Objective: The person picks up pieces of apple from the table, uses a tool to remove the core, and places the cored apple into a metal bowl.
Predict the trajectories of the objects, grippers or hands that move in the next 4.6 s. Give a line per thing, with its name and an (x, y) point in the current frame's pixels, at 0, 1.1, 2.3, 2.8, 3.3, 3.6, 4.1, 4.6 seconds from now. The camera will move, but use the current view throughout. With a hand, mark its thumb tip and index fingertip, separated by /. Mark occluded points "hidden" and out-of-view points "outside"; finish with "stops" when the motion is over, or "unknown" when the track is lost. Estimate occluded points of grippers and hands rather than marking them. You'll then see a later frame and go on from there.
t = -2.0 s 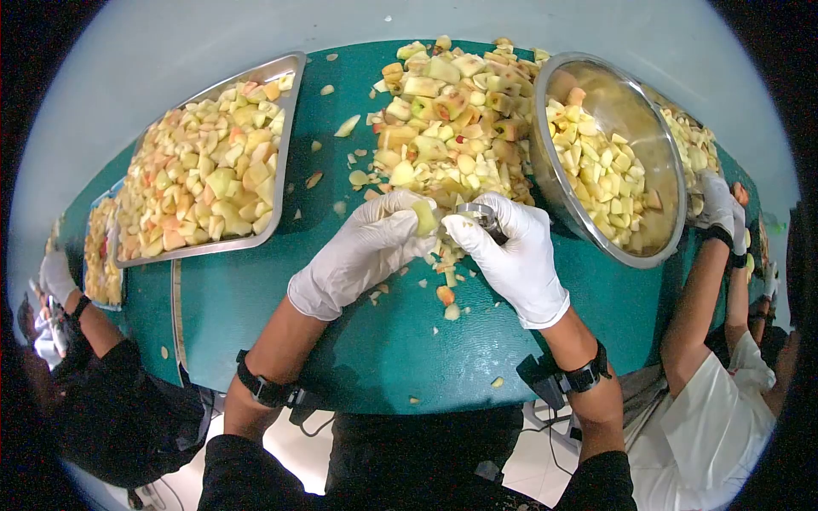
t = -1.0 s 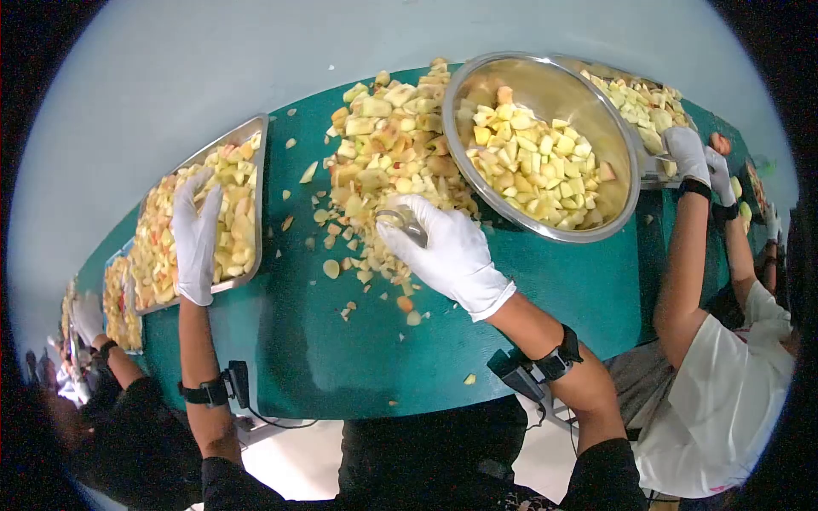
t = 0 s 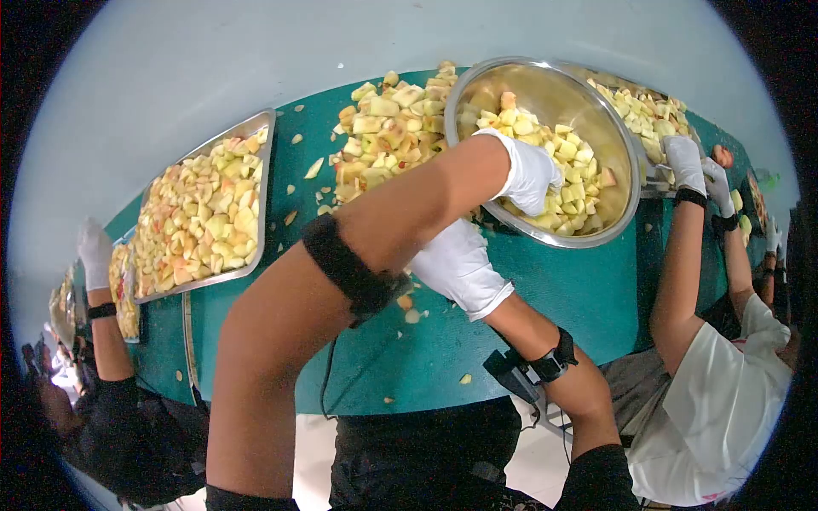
small metal coring tool: hidden hidden (401, 205) (398, 214) (396, 214) (394, 214) (396, 213) (393, 220)
pale yellow apple piece: hidden hidden (361, 215) (374, 222) (377, 219) (375, 221) (371, 225) (372, 229)
left hand: (529, 207)/(549, 190) (554, 217)/(552, 207) (352, 224)/(361, 210) (367, 234)/(368, 217) (365, 235)/(366, 220) (364, 236)/(361, 225) (367, 242)/(363, 214) (369, 246)/(367, 219)
right hand: (391, 238)/(402, 214) (396, 239)/(399, 213) (385, 222)/(398, 208) (383, 238)/(398, 215) stops

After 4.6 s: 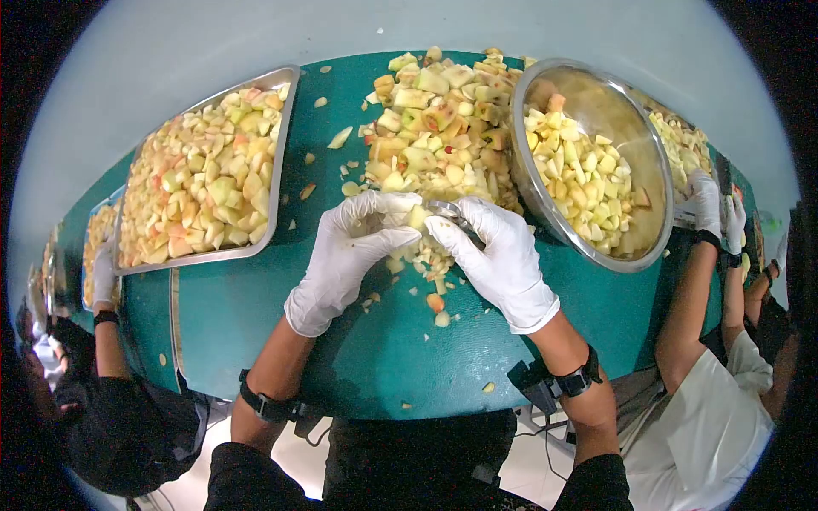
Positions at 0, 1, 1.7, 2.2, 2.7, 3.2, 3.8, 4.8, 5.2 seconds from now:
small metal coring tool: (446, 211) (447, 217) (443, 240) (447, 216) (445, 222) (441, 236) (481, 200) (453, 210) (453, 206)
pale yellow apple piece: (417, 217) (421, 224) (417, 238) (421, 228) (421, 230) (414, 236) (390, 206) hidden hidden
left hand: (412, 236)/(410, 204) (407, 226)/(420, 202) (408, 240)/(424, 223) (404, 222)/(413, 226) (405, 220)/(414, 224) (397, 224)/(420, 213) (365, 198)/(385, 195) (497, 126)/(498, 97) (582, 200)/(582, 195)
right hand: (434, 227)/(451, 221) (423, 250)/(448, 220) (420, 264)/(446, 244) (419, 252)/(446, 217) (422, 252)/(451, 224) (419, 258)/(449, 244) (450, 207)/(460, 201) (441, 226)/(456, 207) (443, 229)/(446, 199)

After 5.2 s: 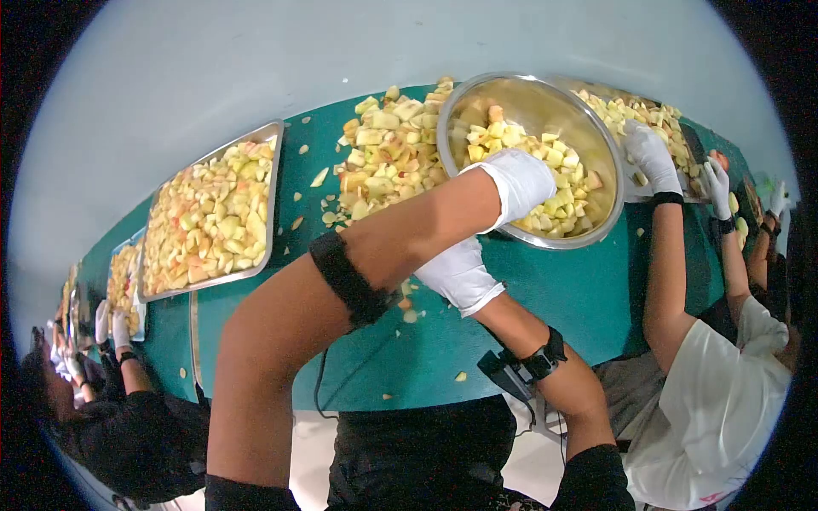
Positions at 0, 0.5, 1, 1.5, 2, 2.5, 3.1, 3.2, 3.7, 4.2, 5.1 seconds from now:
small metal coring tool: (403, 218) (400, 213) (397, 208) (385, 226) (387, 231) (387, 233) (389, 231) (389, 231) (388, 239) (389, 211) (386, 226)
pale yellow apple piece: hidden (525, 158) (356, 227) (366, 230) (365, 234) (366, 236) (368, 232) (369, 232) (373, 235) (365, 231) (366, 232)
left hand: (526, 195)/(529, 191) (527, 178)/(530, 149) (355, 237)/(356, 211) (363, 244)/(358, 217) (363, 245)/(357, 223) (365, 244)/(364, 223) (367, 243)/(369, 228) (367, 244)/(369, 229) (365, 242)/(376, 234) (364, 246)/(354, 222) (367, 245)/(354, 224)
right hand: (399, 239)/(402, 215) (397, 242)/(410, 231) (396, 222)/(400, 214) (374, 245)/(389, 232) (375, 245)/(388, 241) (375, 244)/(387, 246) (375, 243)/(388, 243) (375, 244)/(389, 243) (371, 253)/(381, 248) (386, 230)/(388, 212) (371, 244)/(391, 229)

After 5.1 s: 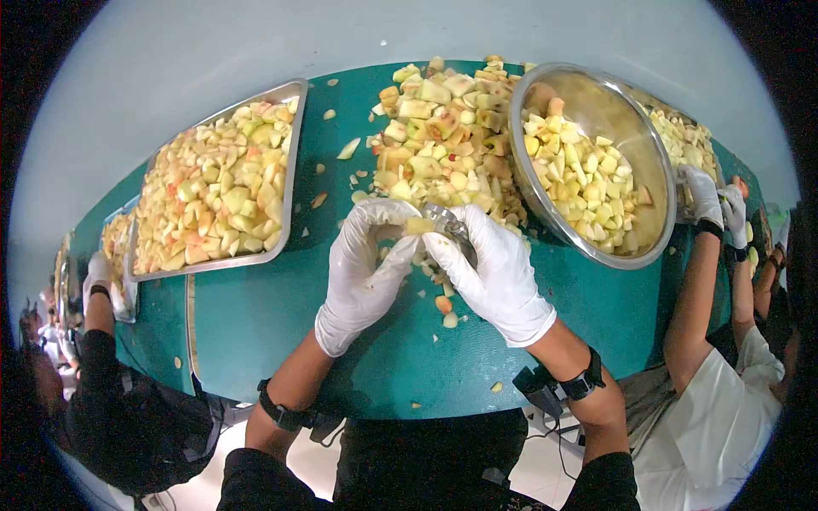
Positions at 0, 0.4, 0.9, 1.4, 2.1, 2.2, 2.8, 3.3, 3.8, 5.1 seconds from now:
small metal coring tool: (445, 222) (444, 222) (444, 226) (445, 238) (447, 228) (447, 228) (448, 226) (445, 236) (463, 214) (447, 195)
pale yellow apple piece: (418, 226) (419, 226) (417, 227) (413, 224) (421, 228) (420, 228) (419, 228) (416, 230) (374, 194) hidden
left hand: (417, 242)/(404, 215) (416, 244)/(403, 214) (417, 244)/(404, 213) (415, 242)/(406, 215) (421, 246)/(411, 218) (420, 246)/(409, 217) (420, 245)/(411, 219) (418, 245)/(408, 218) (376, 208)/(368, 192) (590, 229)/(590, 214)
right hand: (427, 243)/(449, 226) (429, 245)/(452, 229) (430, 246)/(449, 238) (427, 254)/(444, 251) (426, 246)/(452, 236) (425, 247)/(448, 235) (426, 242)/(449, 244) (427, 248)/(450, 252) (444, 220)/(457, 229) (451, 240)/(459, 201)

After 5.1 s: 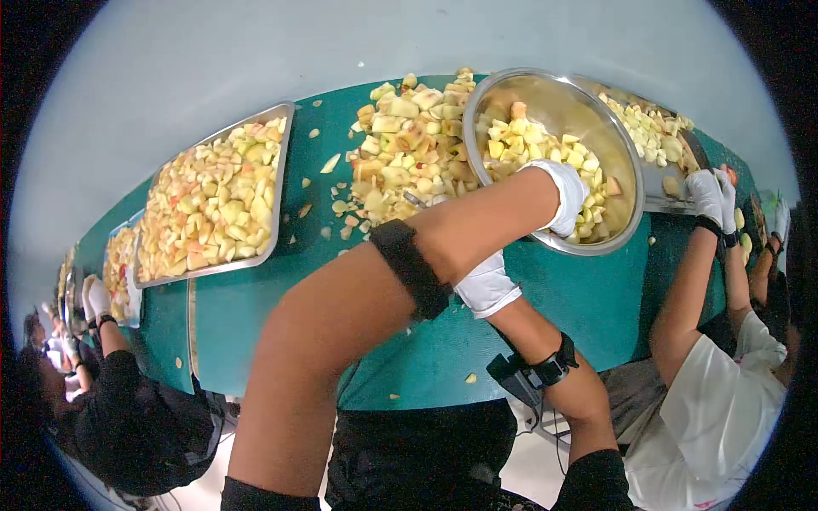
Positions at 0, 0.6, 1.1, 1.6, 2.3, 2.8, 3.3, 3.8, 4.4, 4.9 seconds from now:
small metal coring tool: (414, 199) (410, 201) hidden hidden (432, 199) (423, 202) (419, 204) (418, 211) (428, 211) (425, 213)
pale yellow apple piece: hidden hidden hidden (537, 170) (390, 202) (400, 203) (398, 205) (398, 212) (378, 193) hidden
left hand: (556, 223)/(557, 209) (559, 214)/(562, 206) (586, 182)/(587, 172) (527, 177)/(546, 152) (381, 198)/(394, 192) (394, 216)/(402, 184) (393, 220)/(396, 184) (389, 223)/(397, 197) (377, 206)/(382, 182) (231, 149)/(220, 130)
right hand: (419, 240)/(427, 205) (418, 242)/(427, 206) (418, 236)/(424, 206) (418, 228)/(427, 207) (416, 213)/(430, 198) (403, 220)/(418, 200) (408, 219)/(423, 204) (409, 225)/(429, 220) (410, 216)/(425, 222) (410, 220)/(424, 225)

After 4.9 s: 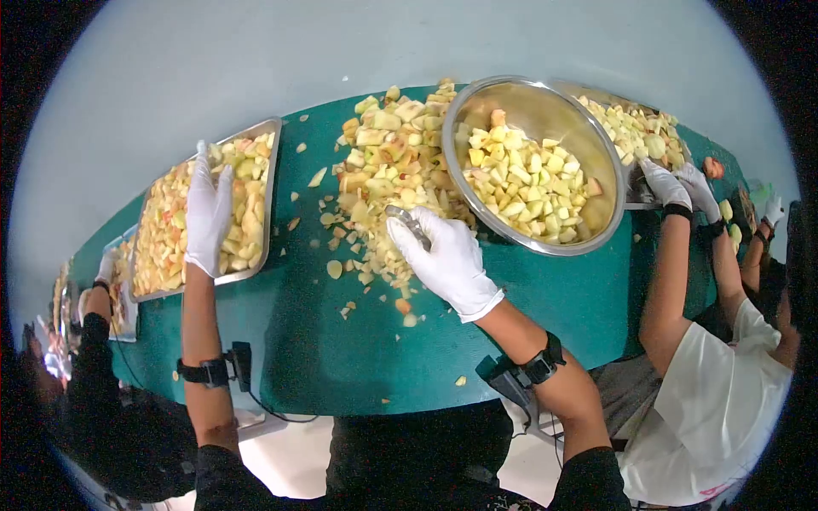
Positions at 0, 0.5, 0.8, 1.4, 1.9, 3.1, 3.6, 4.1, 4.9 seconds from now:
small metal coring tool: (408, 222) (421, 211) (420, 211) (419, 210) (418, 209) (406, 226) (416, 213) (408, 221) (409, 221)
left hand: (222, 165)/(211, 147) (458, 132)/(458, 118) (525, 172)/(531, 162) (540, 171)/(544, 152) (361, 199)/(365, 190) (370, 226)/(378, 226) (378, 231)/(387, 217) (372, 226)/(378, 210) (369, 124)/(372, 104)
right hand: (393, 229)/(408, 233) (408, 213)/(418, 217) (406, 226)/(418, 221) (402, 229)/(417, 230) (405, 215)/(416, 221) (390, 235)/(406, 237) (397, 221)/(402, 219) (388, 234)/(406, 232) (394, 229)/(412, 228)

